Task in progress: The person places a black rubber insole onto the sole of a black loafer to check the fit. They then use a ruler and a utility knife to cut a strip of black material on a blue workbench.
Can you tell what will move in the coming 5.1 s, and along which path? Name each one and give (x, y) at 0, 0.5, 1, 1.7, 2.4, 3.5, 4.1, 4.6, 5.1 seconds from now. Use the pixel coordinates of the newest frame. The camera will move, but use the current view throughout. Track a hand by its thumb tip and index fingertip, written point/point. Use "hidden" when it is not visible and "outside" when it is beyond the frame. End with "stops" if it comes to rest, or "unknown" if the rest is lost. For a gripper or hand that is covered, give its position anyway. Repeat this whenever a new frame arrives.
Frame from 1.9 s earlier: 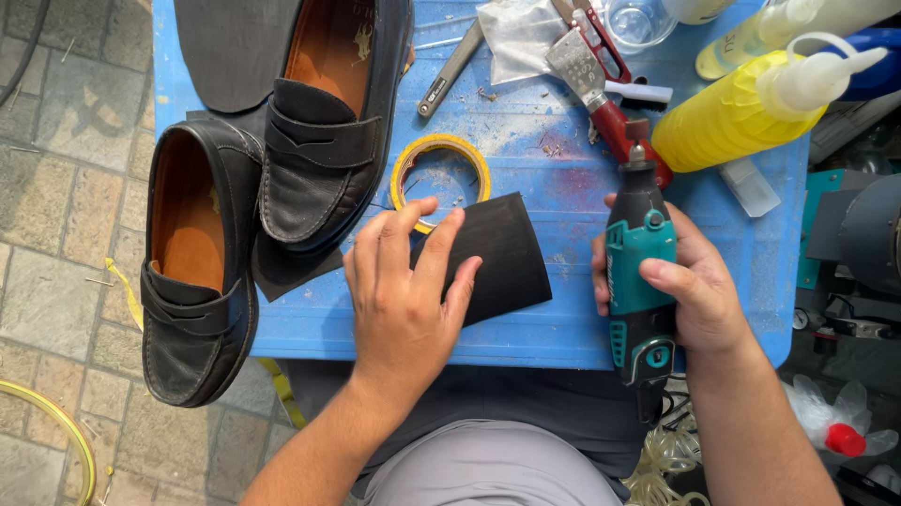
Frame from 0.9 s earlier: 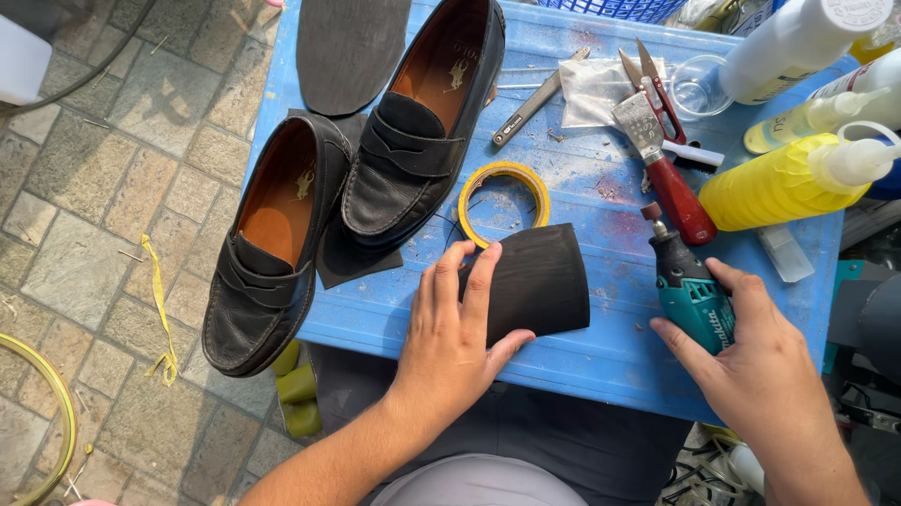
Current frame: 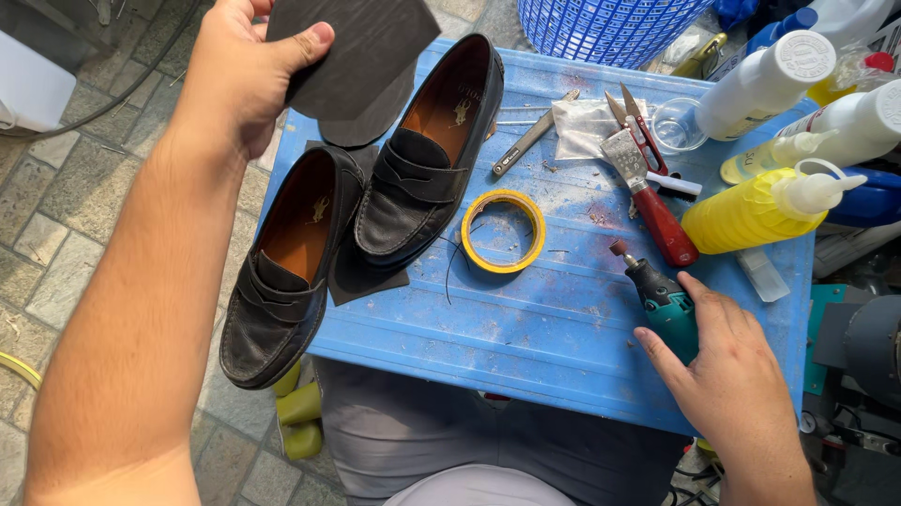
teal rotary tool: (679, 326) (680, 323) (672, 323) (707, 336) stops
black rubber half-sole: (355, 45) (369, 84) (362, 86) stops
black leather loafer: (427, 150) (427, 150) (452, 132) (513, 341) (543, 324) (533, 338) stops
squarish black rubber heel piece: (366, 277) (366, 277) (366, 277) (366, 277) (391, 255) (554, 227) (546, 259) (539, 252) (545, 258)
left hand: (332, 22)/outside (376, 75)/(315, 12) (476, 151)/(452, 137) (471, 290)/(510, 299) (400, 300)/(381, 235) (539, 281)/(499, 209) (507, 287)/(497, 254) (498, 260)/(508, 233) (577, 230)/(578, 151)
right hand: (638, 335)/(689, 274) (640, 331)/(692, 274) (629, 319)/(673, 261) (574, 310)/(543, 223) (591, 274)/(577, 217) (597, 267)/(558, 222) (588, 284)/(561, 225) (591, 296)/(563, 224) (583, 301)/(571, 225)

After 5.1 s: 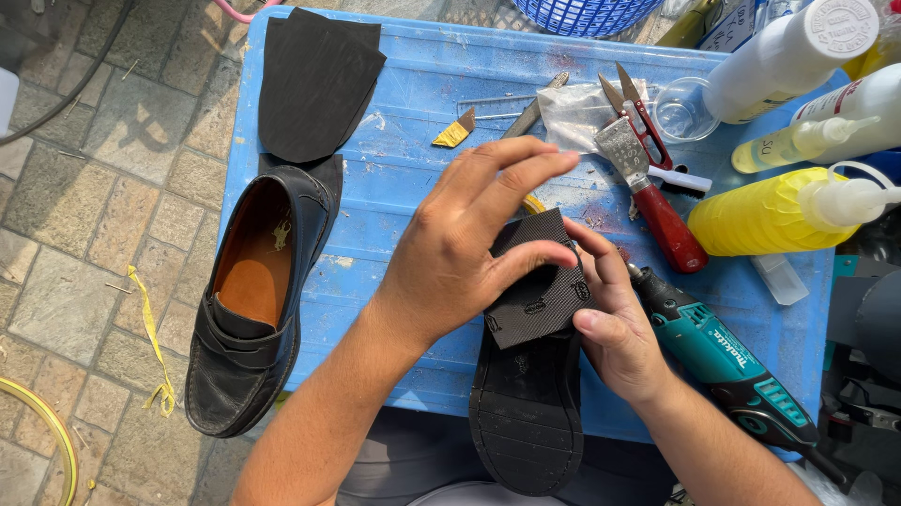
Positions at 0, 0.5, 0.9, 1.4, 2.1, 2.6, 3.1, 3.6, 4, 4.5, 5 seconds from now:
left hand: (572, 250)/(570, 161) (503, 303)/(493, 241) (507, 292)/(504, 243) (507, 281)/(504, 242) (517, 295)/(504, 258) (511, 325)/(513, 273) (507, 341)/(512, 278) (505, 331)/(509, 282) (508, 288)/(503, 244) (508, 256)/(505, 247) (512, 263)/(505, 246)
right hand: (582, 316)/(565, 223) (565, 326)/(554, 237) (573, 319)/(576, 249) (569, 318)/(578, 249) (559, 323)/(567, 273) (564, 328)/(575, 280) (565, 327)/(576, 280) (560, 332)/(574, 285) (558, 334)/(570, 279) (557, 338)/(577, 266) (560, 339)/(577, 267)

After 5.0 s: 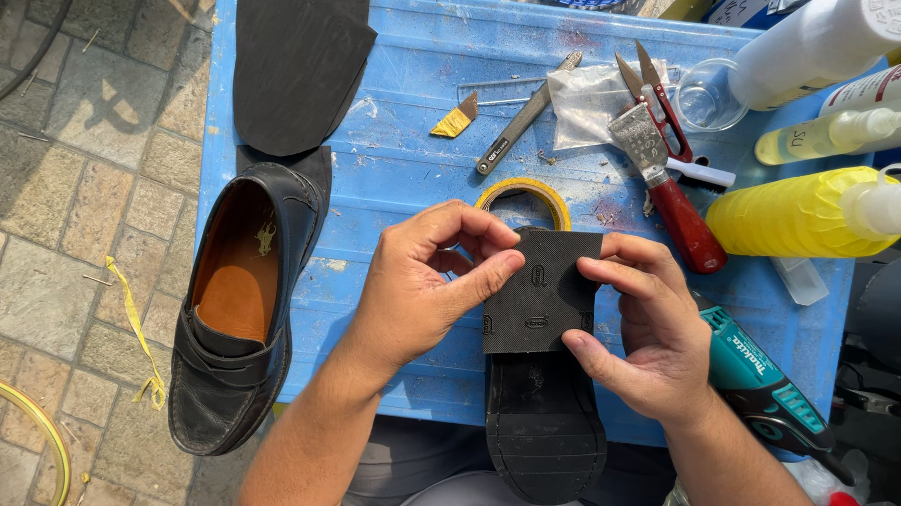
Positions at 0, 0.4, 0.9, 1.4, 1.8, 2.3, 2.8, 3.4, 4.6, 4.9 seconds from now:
black leather loafer: (241, 308) (241, 308) (241, 308) (241, 308) (272, 257) (357, 335) (338, 321) stops
squarish black rubber heel piece: (542, 291) (544, 290) (544, 289) (548, 282) (542, 276) (542, 275) (554, 266) (550, 154) stops
rounded black rubber heel piece: (306, 163) (306, 163) (306, 163) (306, 163) (306, 163) (306, 163) (287, 190) (508, 352) (533, 305) (536, 304)
left hand: (519, 264)/(510, 245) (522, 265)/(524, 248) (517, 264)/(526, 248) (488, 236)/(477, 204) (323, 266)/(195, 160) (399, 241)/(313, 178) (296, 215)/(237, 182) (436, 291)/(470, 293) (494, 308)/(478, 254) (499, 309)/(483, 254)
right hand: (568, 341)/(587, 266) (569, 341)/(589, 264) (568, 336)/(588, 257) (571, 325)/(589, 246) (567, 318)/(581, 251) (568, 316)/(581, 250) (602, 307)/(615, 261) (619, 222)/(631, 168) (574, 285)/(587, 252) (578, 287)/(592, 251)

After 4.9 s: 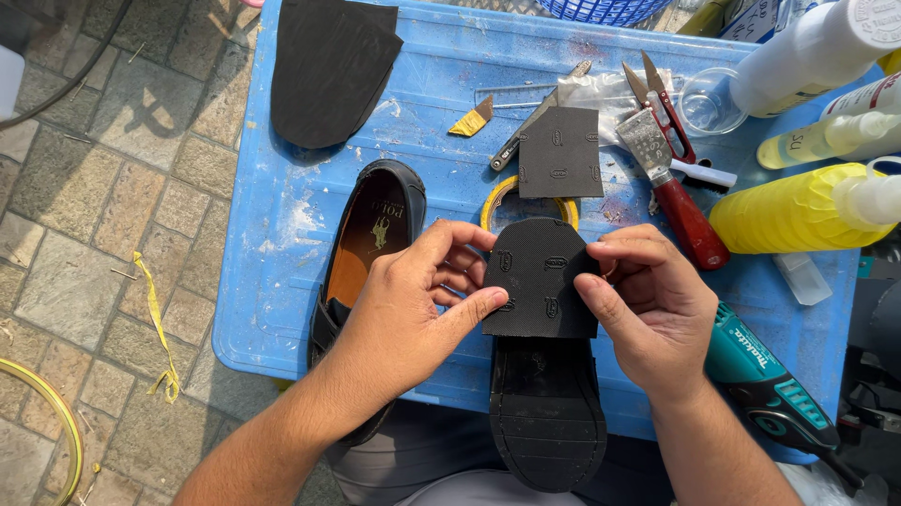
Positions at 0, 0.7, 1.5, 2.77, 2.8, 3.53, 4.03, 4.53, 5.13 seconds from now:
rounded black rubber heel piece: (541, 278) (543, 275) (541, 274) (543, 273) (542, 272) (547, 272) (551, 269) (558, 260) (548, 264)
left hand: (506, 299)/(493, 248) (510, 298)/(498, 225) (511, 321)/(527, 229) (513, 321)/(515, 226) (513, 321)/(515, 226) unknown
right hand: (584, 283)/(599, 249) (583, 286)/(585, 257) (576, 290)/(582, 254) (576, 289)/(585, 251) (576, 289)/(585, 251) (581, 287)/(592, 250) (591, 283)/(601, 250) (599, 270)/(606, 247) (587, 319)/(599, 262)

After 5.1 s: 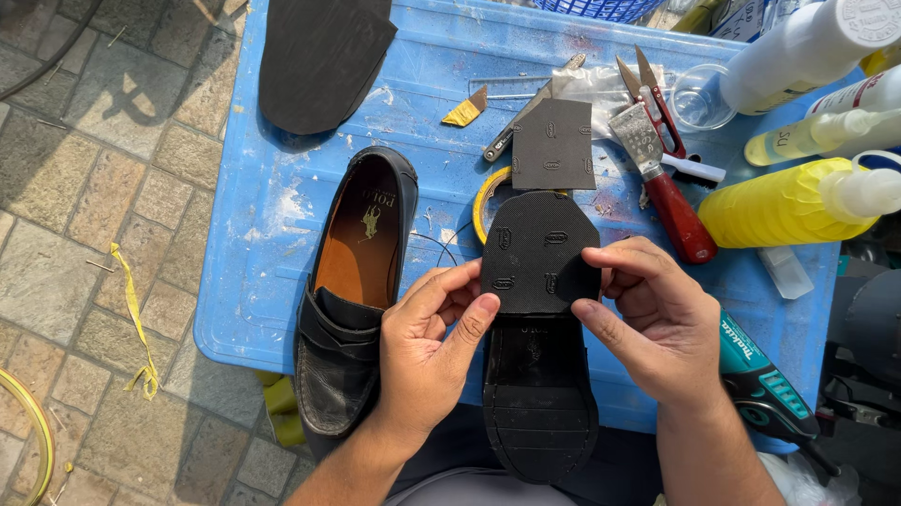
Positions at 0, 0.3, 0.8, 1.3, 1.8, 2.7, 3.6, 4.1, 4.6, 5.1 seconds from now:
left hand: (494, 302)/(488, 265) (490, 310)/(488, 267) (487, 313)/(485, 277) (487, 312)/(485, 276) (488, 310)/(485, 274) (486, 311)/(483, 274) (492, 312)/(502, 291) stops
right hand: (578, 312)/(590, 255) (584, 324)/(599, 264) (583, 328)/(593, 265) (583, 326)/(590, 264) (582, 324)/(589, 261) (580, 324)/(586, 260) (577, 324)/(580, 274) (576, 323)/(574, 279) (570, 328)/(572, 279) (563, 334)/(568, 281)

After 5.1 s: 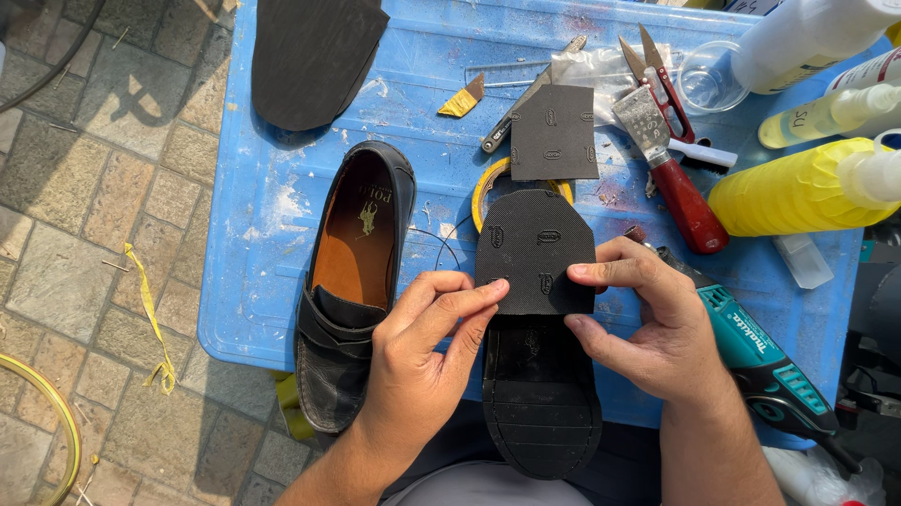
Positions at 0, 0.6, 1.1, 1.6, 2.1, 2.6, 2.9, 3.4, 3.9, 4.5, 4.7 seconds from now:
right hand: (568, 328)/(572, 274) (569, 327)/(572, 274) (570, 328)/(573, 274) (582, 326)/(582, 272) (592, 315)/(594, 266) (591, 314)/(593, 263) (590, 312)/(593, 263) (573, 323)/(591, 269) (600, 309)/(595, 285) (596, 319)/(596, 295) (596, 319)/(596, 295)

